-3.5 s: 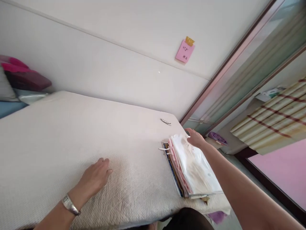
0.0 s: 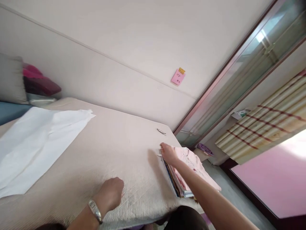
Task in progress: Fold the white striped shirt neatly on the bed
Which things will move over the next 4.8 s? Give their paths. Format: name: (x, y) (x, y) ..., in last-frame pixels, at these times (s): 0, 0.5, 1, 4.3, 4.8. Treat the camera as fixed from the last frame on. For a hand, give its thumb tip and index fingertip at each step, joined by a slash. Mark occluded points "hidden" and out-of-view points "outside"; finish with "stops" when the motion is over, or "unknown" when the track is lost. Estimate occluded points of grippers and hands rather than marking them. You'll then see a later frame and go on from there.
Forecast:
pink blouse: (195, 166) (195, 166) (195, 166) (56, 156) (25, 161)
right hand: (163, 150)/(159, 147) (187, 155)/(181, 148) (186, 154)/(180, 147) (111, 135)/(113, 138) (73, 126)/(71, 117)

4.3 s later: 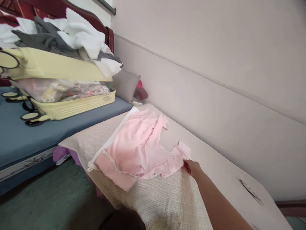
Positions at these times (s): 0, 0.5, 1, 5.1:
pink blouse: (138, 147) (139, 159) stops
right hand: (182, 155)/(182, 158) (166, 135)/(165, 125) outside (207, 205)/(204, 194)

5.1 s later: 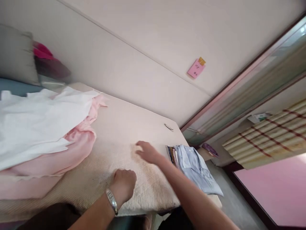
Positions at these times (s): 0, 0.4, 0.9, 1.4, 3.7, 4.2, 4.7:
light blue striped shirt: (197, 169) (197, 169) (197, 169) (197, 168) hidden (52, 133) (55, 141)
left hand: (135, 186)/(134, 181) (130, 182)/(131, 177) (130, 182)/(131, 178) (130, 182)/(130, 177) (135, 190)/(134, 180) unknown
right hand: (137, 151)/(136, 145) (190, 151)/(186, 147) (194, 150)/(192, 148) (193, 151)/(190, 150) unknown

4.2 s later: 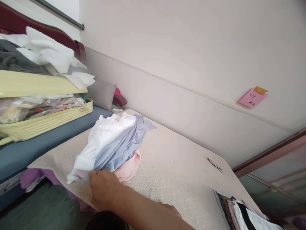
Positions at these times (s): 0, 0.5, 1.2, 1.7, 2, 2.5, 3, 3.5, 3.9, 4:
white top with black collar: (256, 219) (256, 219) outside outside (260, 221) (192, 194) (198, 194) (234, 222) outside (269, 178)
right hand: (92, 193)/(92, 178) (189, 200)/(184, 194) outside/(265, 221) outside unknown

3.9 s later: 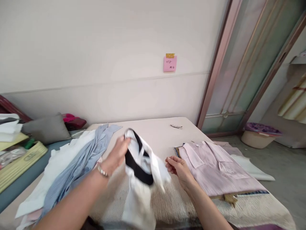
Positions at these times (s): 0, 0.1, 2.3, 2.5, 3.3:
white top with black collar: (142, 176) (130, 132) (91, 162) stops
lilac shirt: (219, 169) (219, 169) (187, 169) (188, 168) (132, 158)
left hand: (133, 137)/(134, 139) (109, 103)/(111, 103) (166, 168)/(161, 172) (166, 166)/(160, 167) (124, 196)/(125, 198)
right hand: (167, 157)/(167, 162) (166, 156)/(167, 159) (160, 193)/(153, 183) (159, 190)/(156, 184) (162, 173)/(162, 174)

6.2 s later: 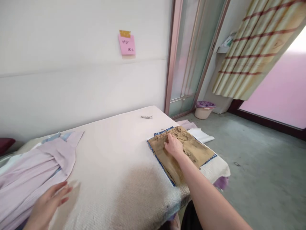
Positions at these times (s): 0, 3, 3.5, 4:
tan garment with ties: (182, 152) hidden outside outside
blue plaid shirt: (164, 132) (164, 132) (185, 151) (181, 150)
right hand: (166, 142)/(167, 138) (138, 177)/(138, 173) (167, 144)/(165, 136) (153, 155)/(149, 152)

